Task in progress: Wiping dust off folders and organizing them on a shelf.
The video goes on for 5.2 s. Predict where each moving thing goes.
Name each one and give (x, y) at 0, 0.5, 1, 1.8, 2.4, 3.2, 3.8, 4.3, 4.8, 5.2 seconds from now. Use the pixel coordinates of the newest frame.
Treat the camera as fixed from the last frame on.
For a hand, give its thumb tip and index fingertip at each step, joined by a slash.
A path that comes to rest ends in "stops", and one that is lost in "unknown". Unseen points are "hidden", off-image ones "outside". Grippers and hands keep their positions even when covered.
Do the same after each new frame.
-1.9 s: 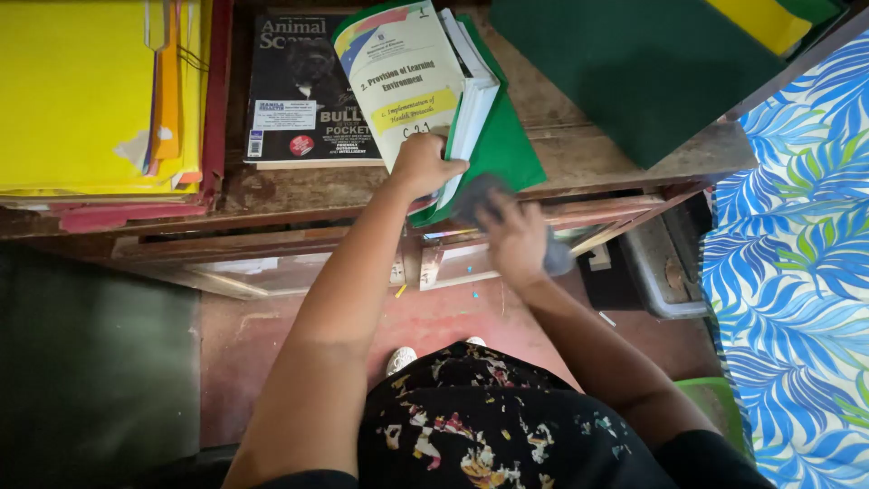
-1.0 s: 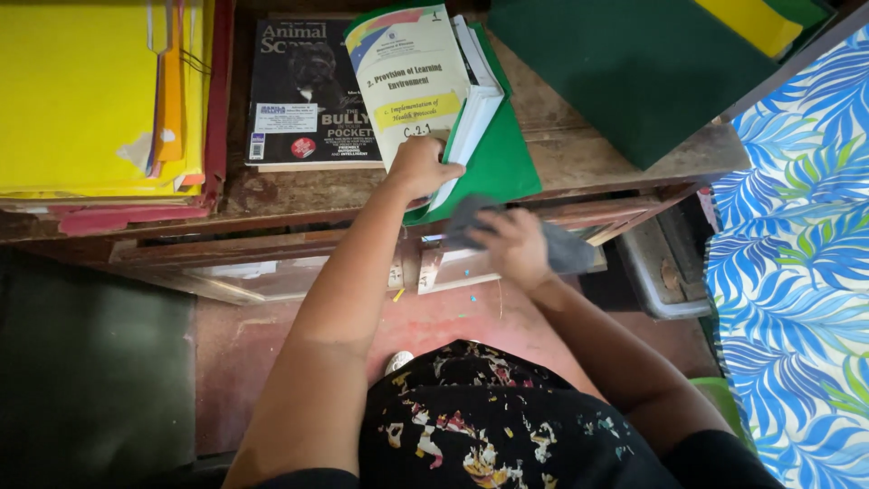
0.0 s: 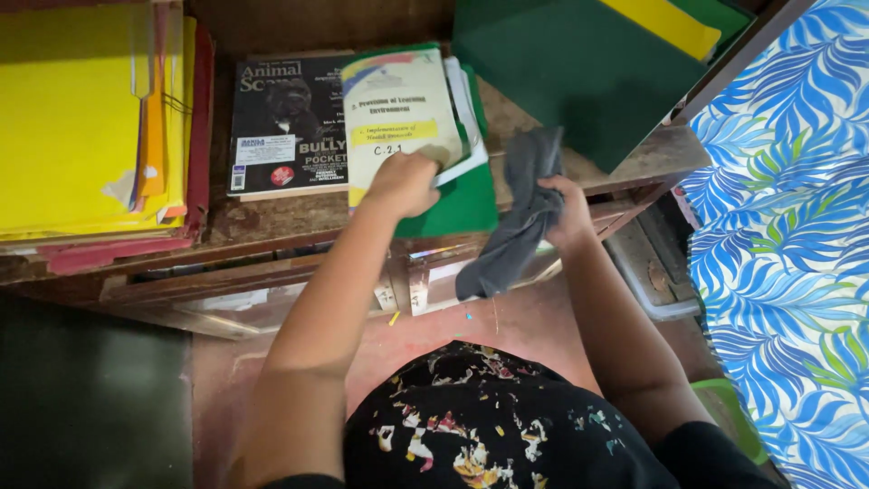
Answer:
gray dusting cloth: (519, 215) (472, 235) (507, 192) (488, 246) (516, 231) (485, 227) (471, 222) (482, 233) (517, 217) (494, 174)
green folder with cream C.2.1 cover: (411, 136) (388, 149) (374, 145) (360, 152) (359, 156) (353, 161) (350, 148) (347, 149) (353, 157) (355, 158)
left hand: (434, 196)/(426, 185) (314, 198)/(359, 183) (325, 193)/(346, 176) (456, 211)/(443, 153) (450, 209)/(449, 171) (408, 159)/(400, 149) (432, 175)/(446, 143) (424, 167)/(442, 149) (387, 147)/(375, 136) (387, 145)/(375, 136)
right hand: (537, 184)/(531, 176) (468, 206)/(457, 208) (518, 166)/(508, 165) (490, 226)/(481, 226) (523, 215)/(511, 208) (484, 209)/(475, 212) (486, 193)/(479, 191) (497, 212)/(483, 213) (471, 224)/(436, 208) (477, 185)/(460, 159)

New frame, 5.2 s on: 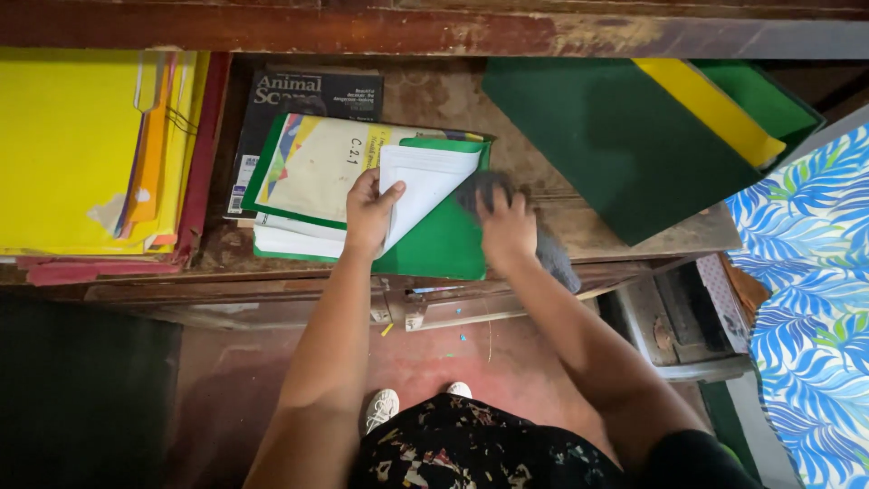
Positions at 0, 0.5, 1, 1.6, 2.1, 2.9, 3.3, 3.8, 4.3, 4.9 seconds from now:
gray dusting cloth: (513, 220) (545, 188) (495, 229) (500, 294) (480, 310) (532, 257) (505, 278) (474, 234) (360, 158) (331, 161)
green folder with cream C.2.1 cover: (369, 190) (368, 187) (362, 187) (357, 199) (402, 236) (453, 268) (464, 265) (418, 231) (289, 151) (267, 145)
left hand: (405, 182)/(394, 169) (405, 182)/(395, 172) (403, 180)/(391, 169) (438, 206)/(422, 184) (531, 229)/(532, 200) (433, 257)/(410, 266) (424, 267)/(399, 252) (380, 240)/(349, 214) (268, 170)/(234, 142) (273, 173)/(262, 147)
right hand: (494, 229)/(479, 199) (502, 172)/(489, 157) (491, 246)/(472, 220) (522, 313)/(496, 294) (477, 331)/(489, 294) (510, 270)/(517, 253) (492, 293)/(530, 262) (471, 255)/(498, 226) (359, 173)/(384, 141) (329, 189)/(320, 150)

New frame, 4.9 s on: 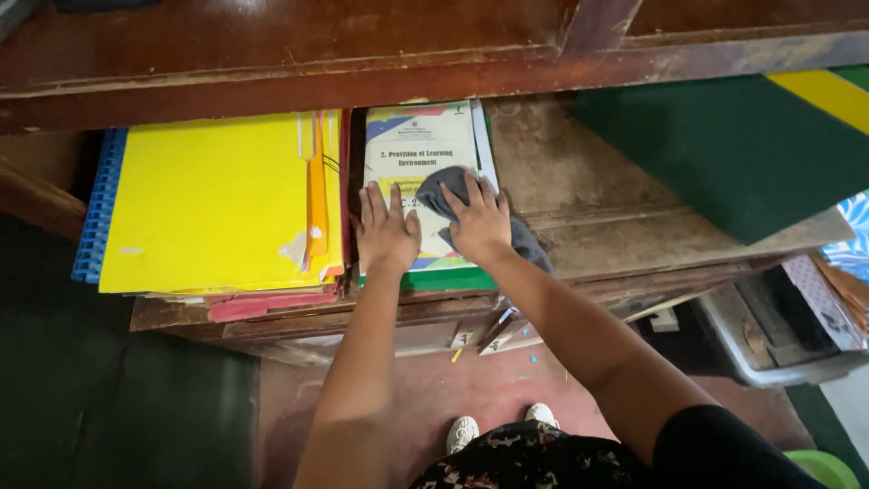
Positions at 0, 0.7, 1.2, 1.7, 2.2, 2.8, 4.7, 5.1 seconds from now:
gray dusting cloth: (455, 197) (495, 244) (824, 212) (868, 174) (848, 170) outside outside outside
green folder with cream C.2.1 cover: (425, 187) (441, 181) (576, 209) stops
left hand: (412, 213)/(393, 190) (451, 255)/(432, 226) (615, 291)/(606, 257) (788, 294)/(806, 241) (781, 230)/(797, 156) outside unknown
right hand: (454, 223)/(443, 187) (517, 263)/(511, 201) (809, 236)/(857, 212) (848, 210)/outside (850, 211)/outside outside unknown

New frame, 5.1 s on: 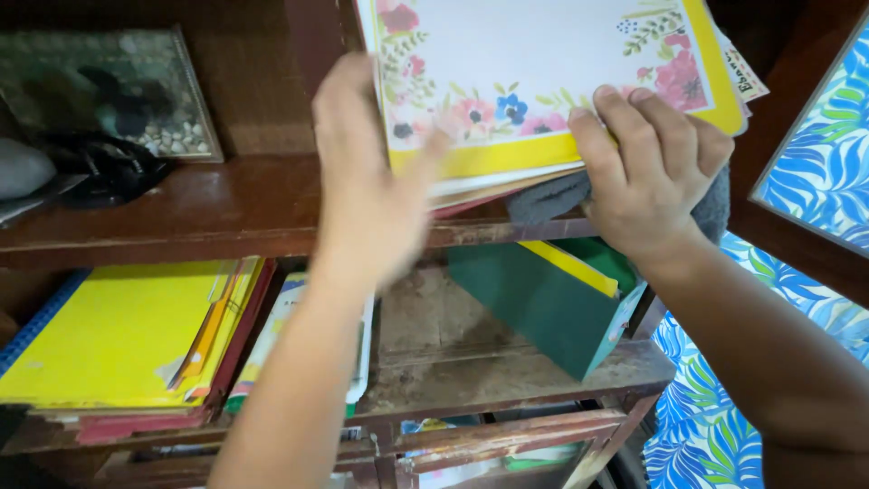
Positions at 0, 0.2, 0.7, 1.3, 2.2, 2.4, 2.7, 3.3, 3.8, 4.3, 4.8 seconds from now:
gray dusting cloth: (570, 198) (567, 228) (677, 197) (567, 162) (540, 392) (535, 417) (529, 433) (530, 412) (526, 396) (516, 413) (524, 404)
yellow floral-cover folder with papers: (543, 82) (529, 101) (497, 114) (480, 121) (510, 304) (506, 335) (471, 371) (462, 364) (462, 343) (456, 350) (454, 353)
left hand: (454, 133)/(379, 65) (434, 112)/(418, 109) (418, 136)/(393, 119) (425, 140)/(356, 102) (475, 377)/(432, 336) (472, 405)/(431, 367) (451, 414)/(413, 373) (442, 382)/(410, 351) (441, 372)/(408, 342) (417, 363)/(411, 351) (430, 381)/(409, 347)
right hand: (583, 129)/(584, 114) (558, 164)/(561, 152) (644, 192)/(679, 109) (527, 121)/(620, 13) (514, 379)/(587, 322) (514, 410)/(575, 353) (499, 410)/(540, 355) (490, 371)/(518, 356) (499, 357)/(523, 342) (497, 380)/(515, 367) (496, 369)/(512, 364)

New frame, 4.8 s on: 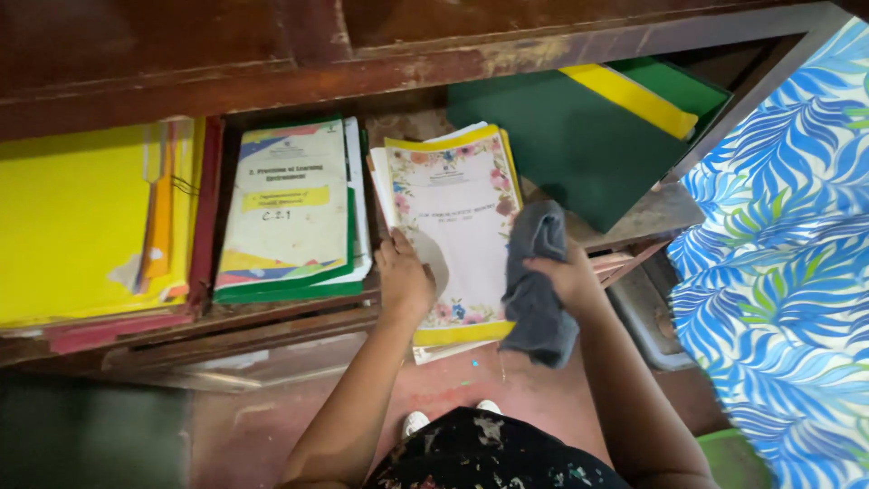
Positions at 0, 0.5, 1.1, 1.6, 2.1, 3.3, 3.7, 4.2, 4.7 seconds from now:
gray dusting cloth: (538, 285) (488, 309) (531, 287) (550, 236) (483, 188) (475, 221) (428, 269) (441, 260) (493, 239)
yellow floral-cover folder with papers: (451, 234) (475, 212) (453, 233) (453, 236) (465, 242) (460, 242) stops
left hand: (426, 267)/(397, 231) (436, 281)/(420, 259) (490, 269)/(462, 234) (444, 267)/(448, 247) (424, 283)/(404, 252) (424, 279)/(404, 250) (408, 255)/(395, 270) (406, 249)/(395, 250) (414, 271)/(402, 249)
right hand: (507, 251)/(522, 243) (491, 314)/(465, 248) (536, 272)/(537, 243) (556, 226)/(565, 207) (472, 220)/(471, 199) (471, 251)/(463, 216) (421, 327)/(413, 282) (442, 315)/(425, 278) (488, 286)/(481, 252)

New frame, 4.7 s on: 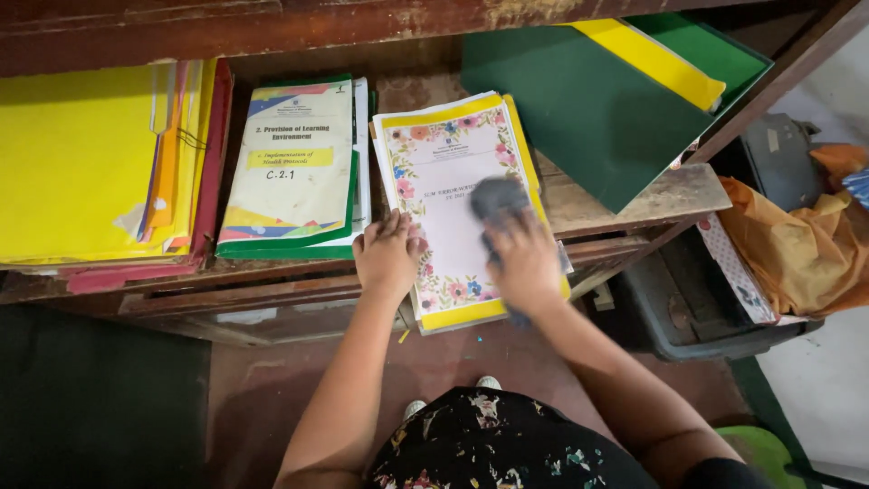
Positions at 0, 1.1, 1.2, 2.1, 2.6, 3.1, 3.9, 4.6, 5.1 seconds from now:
gray dusting cloth: (500, 215) (613, 247) (611, 261) (497, 223) (475, 221) (407, 194) (431, 150) (446, 176) (494, 156)
yellow floral-cover folder with papers: (466, 211) (468, 197) (477, 195) (487, 180) (467, 214) (469, 226) (475, 221) (451, 220) (452, 219)
left hand: (415, 242)/(405, 218) (425, 246)/(407, 228) (428, 245)/(413, 228) (457, 238)/(471, 186) (439, 256)/(433, 235) (437, 260)/(431, 247) (441, 251)/(435, 240) (430, 248)/(420, 231) (421, 248)/(404, 231)
right hand: (490, 264)/(485, 227) (583, 219)/(592, 206) (580, 213)/(579, 207) (489, 258)/(505, 202) (479, 257)/(456, 223) (414, 220)/(398, 193) (430, 170)/(417, 147) (454, 206)/(438, 172) (487, 190)/(488, 151)

